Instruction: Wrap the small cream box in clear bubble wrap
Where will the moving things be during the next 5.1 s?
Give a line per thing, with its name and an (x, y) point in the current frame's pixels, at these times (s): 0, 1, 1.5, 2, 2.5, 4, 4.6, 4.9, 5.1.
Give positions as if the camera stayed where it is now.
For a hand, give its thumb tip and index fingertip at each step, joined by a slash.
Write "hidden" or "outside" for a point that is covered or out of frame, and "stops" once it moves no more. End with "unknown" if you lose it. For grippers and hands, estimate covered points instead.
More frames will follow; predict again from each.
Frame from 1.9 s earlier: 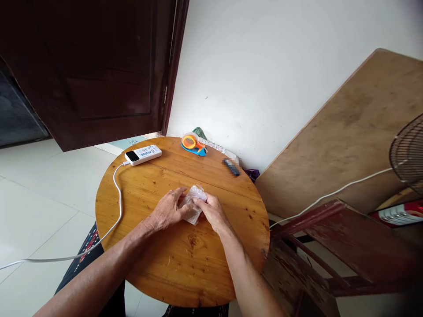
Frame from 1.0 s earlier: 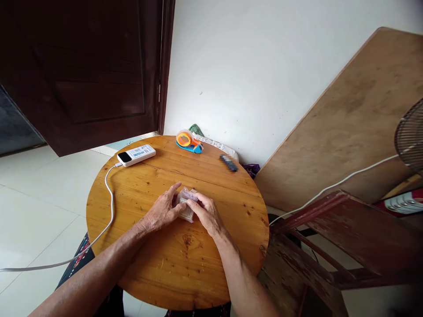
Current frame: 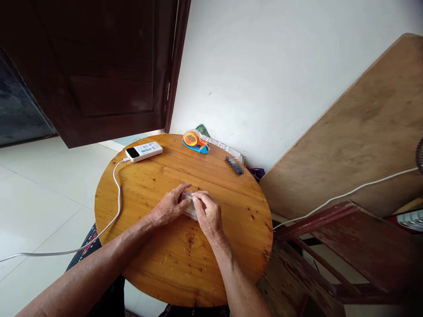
clear bubble wrap sheet: (191, 206) (192, 204) (191, 203) (192, 201) (193, 204) (193, 210) (191, 210) (197, 198) (197, 198)
left hand: (190, 199)/(191, 186) (189, 203)/(191, 186) (192, 201)/(192, 194) (191, 202)/(191, 202) (191, 205)/(191, 203) (193, 209)/(194, 183) (185, 206)/(194, 192) (185, 196)/(187, 186) (189, 197)/(185, 185)
right hand: (196, 197)/(189, 196) (197, 196)/(191, 194) (195, 202)/(192, 201) (196, 203)/(192, 206) (201, 201)/(194, 200) (211, 164)/(210, 163) (201, 191)/(205, 182) (216, 192)/(216, 184) (216, 193)/(217, 182)

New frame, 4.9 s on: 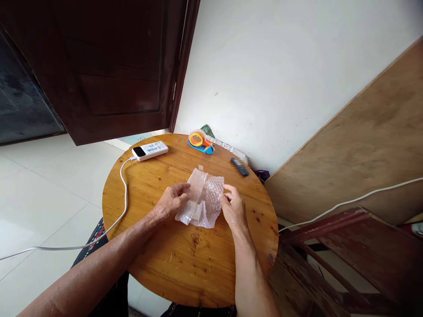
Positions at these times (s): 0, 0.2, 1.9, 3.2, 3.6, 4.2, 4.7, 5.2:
clear bubble wrap sheet: (202, 199) (202, 199) (187, 214) (190, 211) stops
small cream box: (194, 210) (195, 211) (249, 211) stops
left hand: (191, 197)/(192, 187) (195, 198)/(190, 186) (202, 255)/(193, 258) (199, 236)/(200, 233) (186, 222)/(191, 198) (185, 220)/(190, 196) (179, 214)/(183, 202) (178, 209)/(181, 199)
right hand: (221, 194)/(221, 185) (221, 195)/(222, 184) (221, 198)/(214, 196) (227, 211)/(224, 198) (201, 229)/(200, 203) (219, 226)/(210, 212) (219, 220)/(211, 216) (229, 213)/(223, 209)

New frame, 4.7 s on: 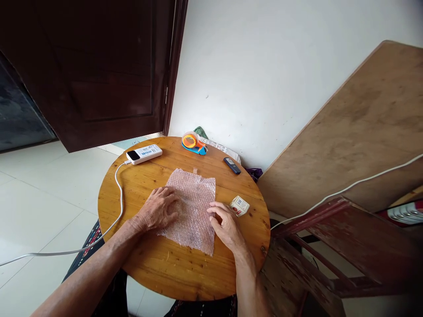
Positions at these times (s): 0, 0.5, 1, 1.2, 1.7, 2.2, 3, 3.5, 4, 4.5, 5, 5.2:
clear bubble wrap sheet: (188, 210) (188, 210) (188, 210) (188, 210) (188, 210) (188, 210) (186, 208) (191, 194) (189, 193) (192, 202) stops
small cream box: (239, 206) (239, 206) (239, 206) (239, 206) (238, 206) (202, 201) (189, 204) (190, 204) (191, 202) (189, 210) stops
left hand: (175, 214)/(179, 202) (174, 209)/(177, 199) (178, 200)/(183, 193) (178, 201)/(182, 193) (174, 205)/(179, 197) (170, 221)/(175, 213) (158, 235)/(172, 234) (176, 199)/(178, 202) (182, 198)/(180, 198) (182, 203)/(181, 201) (188, 203)/(184, 205) (185, 203)/(184, 205)
right hand: (214, 217)/(207, 214) (223, 209)/(217, 206) (201, 195)/(195, 186) (200, 192)/(199, 189) (238, 208)/(242, 195) (204, 207)/(203, 190) (193, 211)/(190, 193) (201, 213)/(197, 194) (199, 202)/(198, 206) (199, 208)/(203, 213) (200, 210)/(205, 214) (202, 208)/(203, 210)

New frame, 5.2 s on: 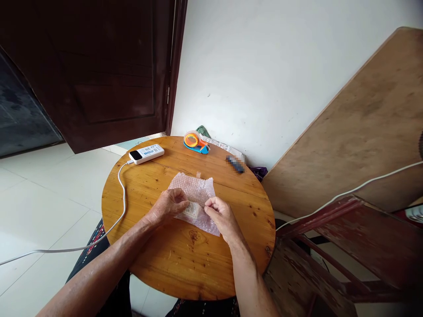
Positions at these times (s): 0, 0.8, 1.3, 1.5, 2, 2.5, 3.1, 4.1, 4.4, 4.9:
clear bubble wrap sheet: (194, 202) (192, 194) (189, 196) (190, 196) (191, 195) (199, 192) (203, 203) (202, 202) (201, 197) (197, 194)
left hand: (187, 203)/(186, 205) (188, 201)/(184, 203) (165, 202)/(162, 199) (167, 202)/(162, 202) (167, 207)/(162, 209) (184, 206)/(181, 205) (185, 210)/(190, 211) (188, 213)/(195, 212) (189, 213)/(193, 215) (187, 215)/(197, 213)
right hand: (204, 207)/(205, 209) (193, 215)/(185, 211) (185, 215)/(182, 212) (186, 215)/(181, 208) (184, 216)/(183, 210) (186, 212)/(182, 202) (215, 213)/(220, 203) (207, 210)/(212, 218) (209, 211)/(212, 213) (197, 198)/(202, 189)

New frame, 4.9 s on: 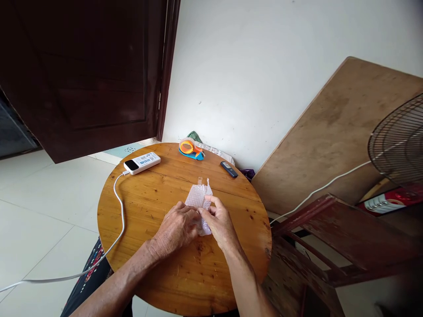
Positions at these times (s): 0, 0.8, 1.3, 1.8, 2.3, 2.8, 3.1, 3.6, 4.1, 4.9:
clear bubble wrap sheet: (200, 203) (202, 210) (198, 202) (197, 203) (197, 208) (198, 214) (197, 215) (198, 208) (196, 209) (195, 224)
left hand: (191, 225)/(200, 222) (192, 224)/(199, 217) (193, 222)/(200, 218) (194, 218)/(193, 208) (189, 219)/(195, 208) (189, 221)/(196, 214) (190, 221)/(197, 215) (190, 221)/(194, 205) (189, 222)/(202, 216) (192, 220)/(191, 203)
right hand: (200, 208)/(203, 198) (209, 226)/(211, 227) (201, 219)/(196, 221) (197, 236)/(189, 224) (219, 212)/(212, 208) (205, 194)/(197, 199) (196, 196)/(194, 201) (205, 197)/(206, 199) (198, 196)/(202, 199) (203, 227)/(197, 227)

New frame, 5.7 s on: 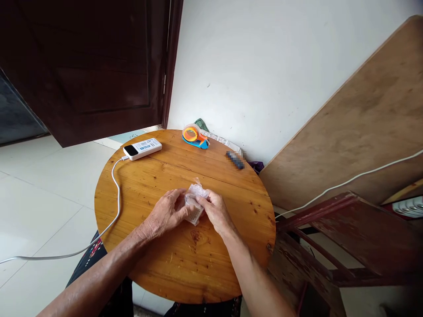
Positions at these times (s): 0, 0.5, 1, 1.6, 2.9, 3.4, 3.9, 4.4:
left hand: (192, 206)/(190, 195) (190, 207)/(191, 193) (194, 207)/(190, 184) (196, 207)/(190, 183) (186, 209)/(192, 190) (188, 207)/(190, 192) (188, 205)/(193, 199) (190, 203)/(194, 198)
right hand: (195, 196)/(196, 198) (198, 192)/(194, 198) (199, 187)/(197, 195) (198, 187)/(195, 193) (200, 195)/(194, 196) (200, 202)/(193, 199) stops

